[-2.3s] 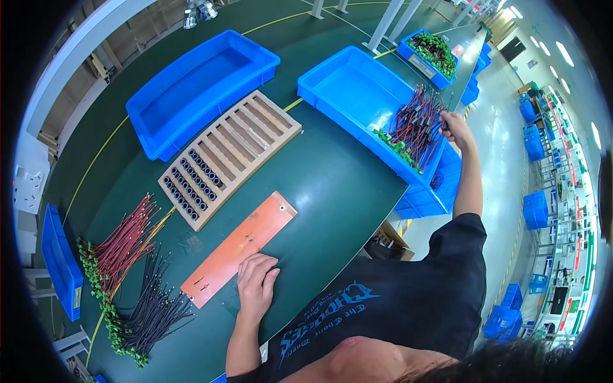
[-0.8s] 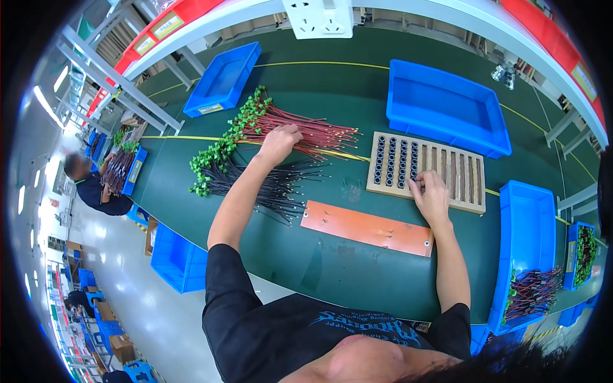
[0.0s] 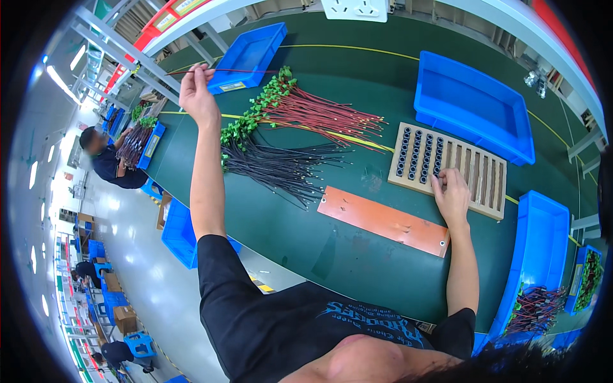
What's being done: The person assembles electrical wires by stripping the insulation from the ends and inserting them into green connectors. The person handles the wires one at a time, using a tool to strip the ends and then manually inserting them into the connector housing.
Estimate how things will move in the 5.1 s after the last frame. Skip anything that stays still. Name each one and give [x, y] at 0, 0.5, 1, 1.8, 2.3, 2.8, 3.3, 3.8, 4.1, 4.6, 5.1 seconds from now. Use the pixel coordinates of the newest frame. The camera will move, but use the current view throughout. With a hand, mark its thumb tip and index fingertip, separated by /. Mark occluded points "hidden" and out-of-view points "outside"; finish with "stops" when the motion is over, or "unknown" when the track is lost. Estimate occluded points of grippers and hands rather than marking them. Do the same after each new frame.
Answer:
red wire with green connector: [213, 70] [256, 165] [213, 136] [336, 212] [359, 224] [362, 232] [362, 232] [364, 236] [366, 237] [403, 241] [416, 232]
black wire with green connector: hidden hidden [218, 140] [356, 212] [361, 220] [362, 227] [363, 228] [364, 231] [367, 233] [397, 242] [412, 234]
black ferrite ring: [436, 177] [436, 177] [444, 175] [438, 209] [423, 233] [424, 233] [435, 229] [430, 230] [406, 239] [386, 242] [376, 220]
left hand: [198, 69]/[200, 65] [256, 167]/[259, 163] [222, 133]/[221, 129] [357, 215]/[354, 212] [376, 228]/[374, 228] [389, 237]/[386, 241] [391, 235]/[387, 241] [392, 242]/[391, 243] [398, 247]/[399, 247] [371, 248]/[366, 248] [336, 207]/[344, 200]
right hand: [435, 177]/[443, 177] [436, 177]/[444, 176] [443, 174]/[450, 171] [442, 206]/[435, 195] [423, 232]/[418, 221] [417, 237]/[423, 215] [432, 232]/[436, 216] [428, 233]/[433, 217] [409, 239]/[405, 225] [386, 244]/[379, 236] [375, 221]/[370, 210]

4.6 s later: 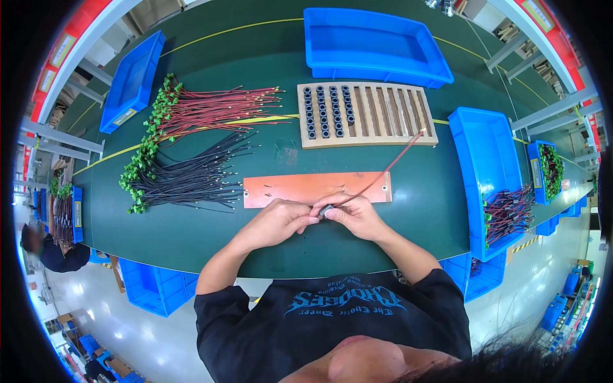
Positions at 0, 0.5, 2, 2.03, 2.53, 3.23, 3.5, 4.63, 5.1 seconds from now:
red wire with green connector: [343, 202] [352, 188] [338, 181] [338, 181] [337, 185] [337, 182] [322, 177] [322, 173] [324, 165]
black wire with green connector: [337, 205] [349, 192] [342, 184] [342, 184] [342, 186] [344, 184] [321, 180] [322, 171] [323, 163]
black ferrite ring: [326, 211] [307, 193] [307, 189] [307, 189] [306, 190] [303, 191] [309, 189] [334, 180] [331, 179]
left hand: [313, 222]/[309, 224] [261, 196]/[266, 186] [269, 209]/[260, 198] [268, 209]/[260, 198] [260, 199]/[261, 191] [283, 217]/[294, 205] [303, 191]/[311, 174] [296, 165]/[299, 160] [305, 167]/[309, 164]
right hand: [327, 212]/[316, 207] [306, 194]/[296, 185] [309, 188]/[300, 183] [309, 188]/[300, 184] [307, 190]/[300, 186] [300, 191]/[295, 190] [302, 187]/[304, 178] [329, 185]/[329, 176] [334, 180]/[339, 178]

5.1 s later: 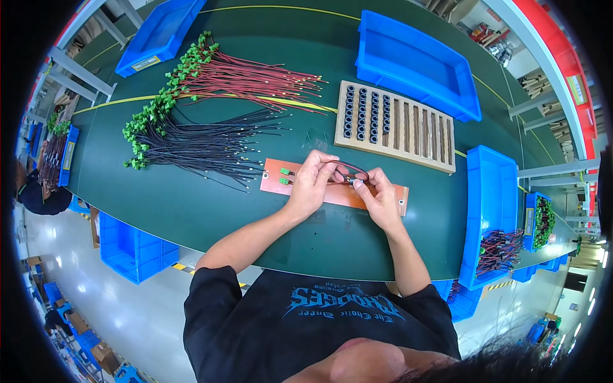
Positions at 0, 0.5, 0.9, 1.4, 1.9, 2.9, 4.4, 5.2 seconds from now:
red wire with green connector: [350, 166] [352, 168] [339, 179] [341, 176] [341, 182] [346, 192] [341, 198] [332, 200]
black wire with green connector: [350, 164] [352, 166] [339, 178] [341, 175] [341, 181] [346, 191] [341, 194] [331, 197]
black ferrite ring: [351, 181] [353, 180] [358, 180] [360, 179] [358, 181] [352, 187] [347, 188] [341, 189]
left hand: [332, 163]/[336, 161] [334, 168]/[336, 166] [328, 182]/[328, 177] [327, 175]/[329, 172] [330, 174]/[331, 173] [338, 190]/[341, 191] [337, 192]/[336, 191] [336, 197]/[330, 195]

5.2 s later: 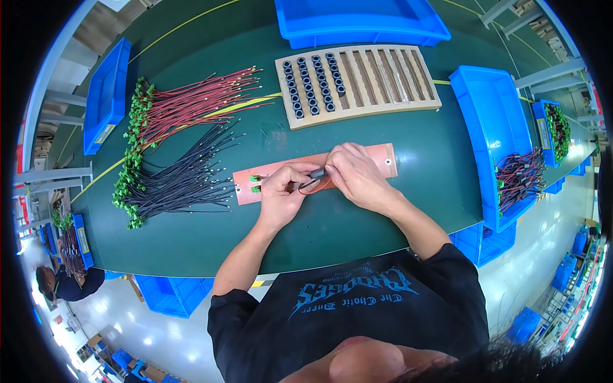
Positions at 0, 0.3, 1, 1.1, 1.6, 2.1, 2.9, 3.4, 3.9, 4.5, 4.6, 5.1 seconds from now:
red wire with green connector: [311, 188] [312, 178] [313, 167] [314, 167] [317, 174] [319, 175] [316, 174] [321, 179] [316, 176] [322, 175] [322, 175] [324, 181]
black wire with green connector: [309, 185] [311, 177] [313, 164] [314, 165] [316, 172] [318, 173] [316, 172] [320, 177] [316, 173] [321, 179] [322, 179] [323, 183]
black ferrite ring: [317, 173] [318, 173] [320, 172] [321, 174] [326, 181] [328, 181] [325, 184] [328, 178] [322, 171] [331, 164] [333, 163] [335, 178]
left hand: [316, 182]/[308, 183] [315, 182]/[308, 180] [316, 180]/[309, 167] [317, 181]/[311, 168] [325, 185]/[320, 175] [324, 178]/[325, 170] [319, 176]/[318, 172] [323, 184]/[316, 181] [325, 180]/[314, 180] [332, 164]/[333, 162] [331, 163]/[332, 161] [334, 179]/[336, 178]
right hand: [328, 171]/[333, 167] [338, 165]/[344, 163] [339, 179]/[332, 156] [338, 175]/[334, 160] [332, 177]/[343, 172] [333, 178]/[343, 173] [333, 178]/[331, 171] [342, 167]/[343, 168] [353, 157]/[353, 155] [349, 159]/[341, 151] [346, 163]/[339, 152] [356, 158]/[346, 160]

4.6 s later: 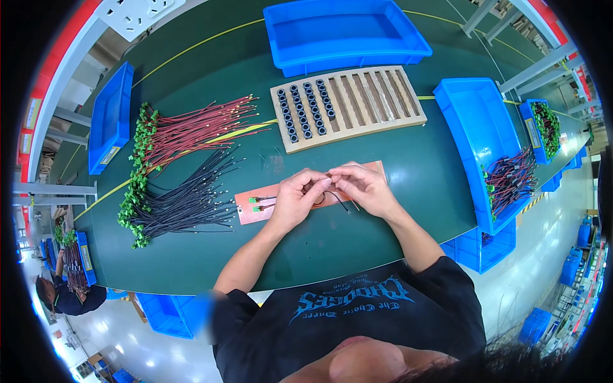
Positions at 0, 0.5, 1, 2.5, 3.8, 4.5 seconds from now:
black wire with green connector: [317, 198] [318, 202] [315, 198] [315, 190] [320, 188] [322, 186]
black ferrite ring: [327, 182] [329, 196] [324, 193] [320, 191] [324, 189] [327, 187]
left hand: [325, 183]/[326, 181] [329, 197]/[330, 197] [326, 191]/[328, 195] [317, 200]/[316, 195] [324, 195]/[318, 192] [332, 192]/[326, 180]
right hand: [338, 182]/[331, 172] [348, 176]/[338, 179] [347, 171]/[336, 176] [340, 183]/[347, 182] [352, 181]/[356, 180] [349, 178]/[357, 179]

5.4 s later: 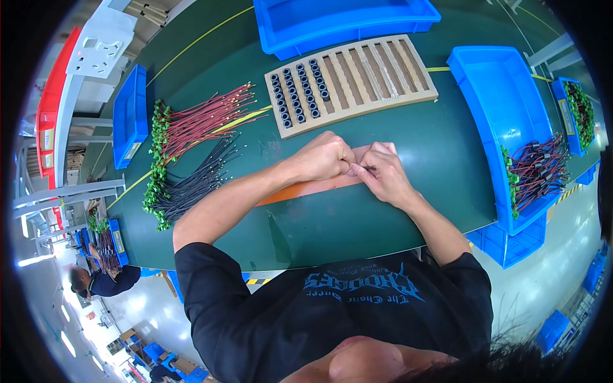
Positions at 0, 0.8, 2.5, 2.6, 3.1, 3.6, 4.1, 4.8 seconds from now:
red wire with green connector: [347, 170] [324, 174] [319, 181] [317, 182] [316, 163] [323, 160] [303, 183] [361, 193]
black wire with green connector: [347, 169] [324, 172] [319, 179] [317, 180] [317, 163] [324, 160] [306, 182] [359, 192]
black ferrite ring: hidden [327, 172] [321, 181] [318, 182] [316, 163] [323, 160] [306, 188] [359, 196]
left hand: [348, 168]/[349, 165] [324, 178]/[325, 169] [319, 187]/[324, 177] [316, 187]/[320, 178] [311, 184]/[326, 185] [330, 188]/[341, 194] [299, 185]/[318, 170] [327, 219]/[339, 198]
right hand: [354, 167]/[362, 171] [353, 158]/[364, 162] [342, 160]/[356, 166] [342, 154]/[355, 162] [320, 100]/[307, 112] [304, 97]/[298, 115] [278, 140]/[277, 152] [365, 166]/[362, 187]

